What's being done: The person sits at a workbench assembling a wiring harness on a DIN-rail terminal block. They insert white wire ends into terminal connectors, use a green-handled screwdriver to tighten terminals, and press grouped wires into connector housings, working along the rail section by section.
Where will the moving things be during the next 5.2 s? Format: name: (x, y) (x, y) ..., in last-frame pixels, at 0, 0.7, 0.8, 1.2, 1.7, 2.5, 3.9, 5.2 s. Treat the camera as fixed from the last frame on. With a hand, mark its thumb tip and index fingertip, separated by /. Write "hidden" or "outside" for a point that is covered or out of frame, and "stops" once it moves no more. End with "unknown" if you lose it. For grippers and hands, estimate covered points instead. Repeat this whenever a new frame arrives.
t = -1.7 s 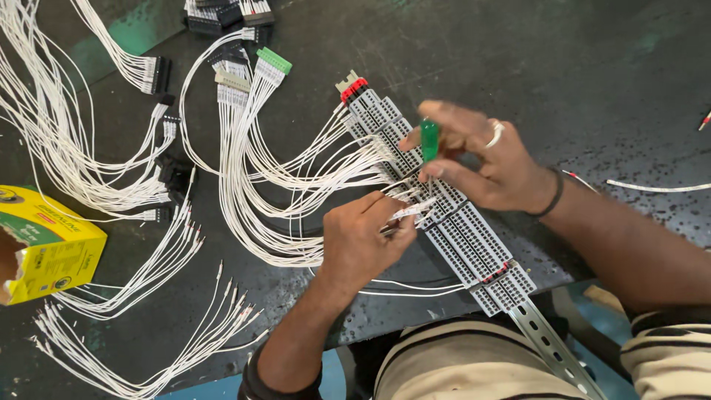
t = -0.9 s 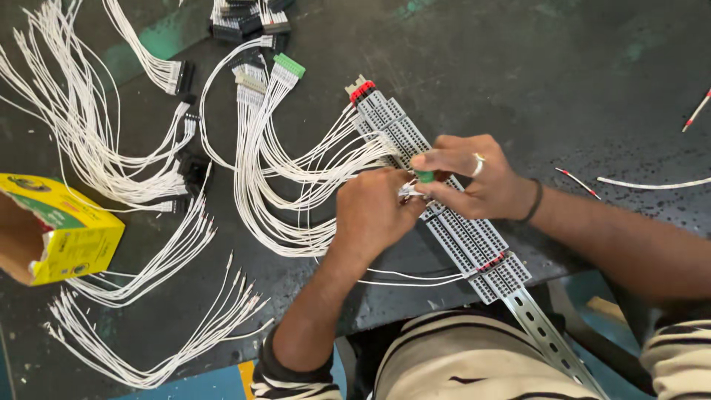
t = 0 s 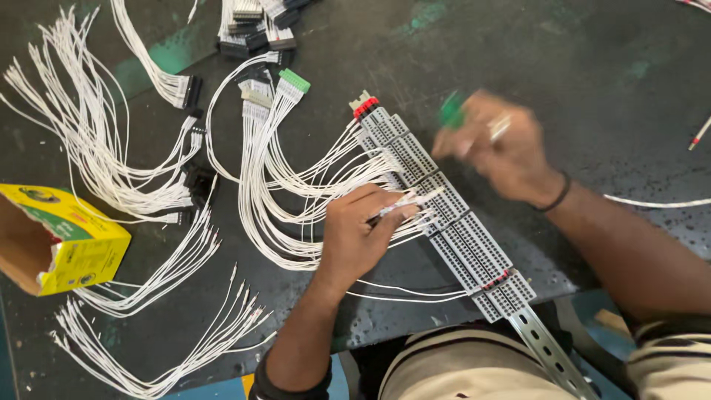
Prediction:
green-handled screwdriver: (451, 116) (445, 165) (439, 175) (437, 156) (437, 161) (438, 169) (420, 149) (472, 118)
left hand: (404, 207)/(406, 195) (413, 203)/(402, 193) (417, 206)/(406, 196) (412, 216)/(402, 210) (421, 221)/(418, 205) (417, 207)/(415, 192) (414, 197)/(406, 191) (405, 196)/(403, 185)
right hand: (463, 131)/(461, 112) (434, 200)/(432, 186) (436, 203)/(427, 184) (439, 177)/(435, 116) (421, 213)/(415, 202) (442, 205)/(432, 190) (422, 164)/(407, 120) (448, 150)/(449, 150)

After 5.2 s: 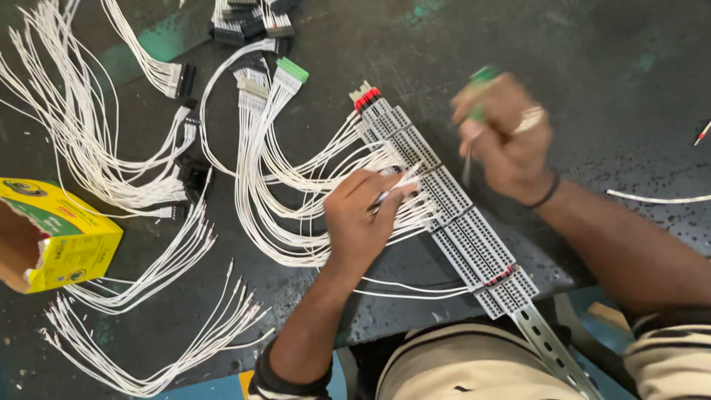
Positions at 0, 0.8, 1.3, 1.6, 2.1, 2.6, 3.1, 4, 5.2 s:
green-handled screwdriver: (477, 111) (442, 153) (432, 144) (428, 145) (424, 174) (449, 158) (444, 163) (447, 166) (441, 133)
left hand: (406, 191)/(404, 180) (411, 198)/(403, 189) (416, 196)/(409, 190) (419, 196)/(412, 191) (420, 198)/(413, 184) (413, 202)/(413, 183) (410, 202)/(407, 190) (428, 222)/(424, 216) (413, 214)/(408, 175)
right hand: (451, 143)/(453, 144) (437, 178)/(428, 164) (432, 160)/(428, 109) (424, 164)/(417, 119) (421, 181)/(414, 161) (449, 181)/(442, 169) (437, 195)/(434, 183) (439, 186)/(430, 139) (446, 149)/(441, 146)

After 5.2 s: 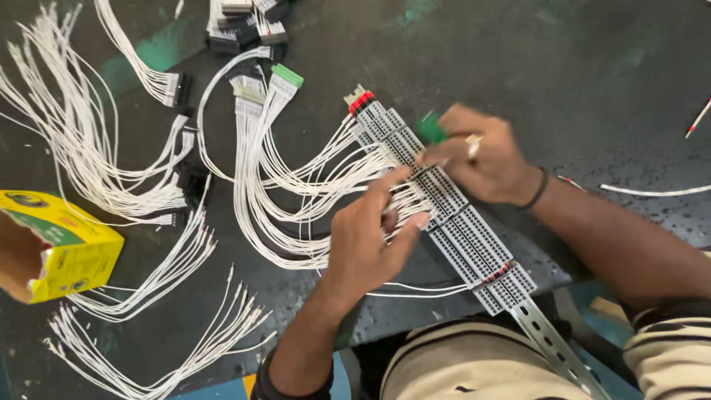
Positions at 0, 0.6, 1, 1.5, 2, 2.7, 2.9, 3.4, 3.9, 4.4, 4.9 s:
green-handled screwdriver: (435, 133) (438, 159) (453, 126) (422, 167) (420, 184) (454, 144) (444, 150) (450, 152) (452, 153) (456, 147) (457, 153)
left hand: (411, 214)/(405, 176) (408, 195)/(406, 187) (413, 213)/(409, 209) (415, 209)/(411, 198) (416, 206)/(410, 200) (444, 261)/(391, 206) stops
right hand: (441, 149)/(436, 146) (432, 195)/(429, 179) (452, 151)/(438, 121) (421, 188)/(405, 146) (423, 199)/(416, 175) (448, 162)/(480, 108) (435, 168)/(463, 119) (441, 168)/(470, 118) (443, 168)/(471, 117) (446, 166)/(475, 112) (447, 169)/(474, 118)

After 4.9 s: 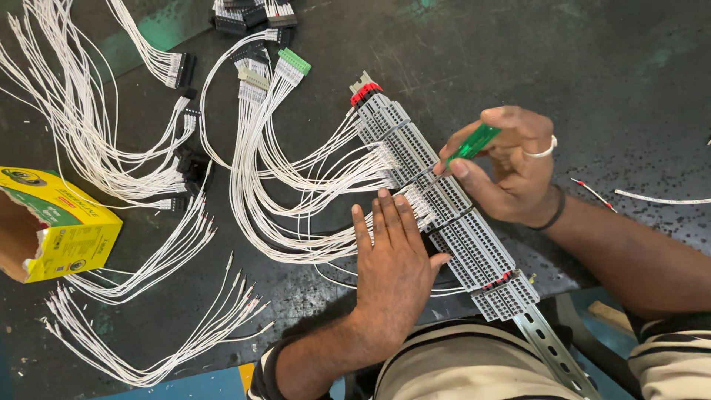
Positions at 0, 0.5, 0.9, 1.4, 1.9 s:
green-handled screwdriver: (467, 150) (465, 155) (456, 163) (456, 169) (456, 171)
right hand: (455, 166)/(487, 114) (455, 169)/(485, 118) (448, 175)/(474, 130) (449, 180)/(473, 135) (448, 185)/(469, 141)

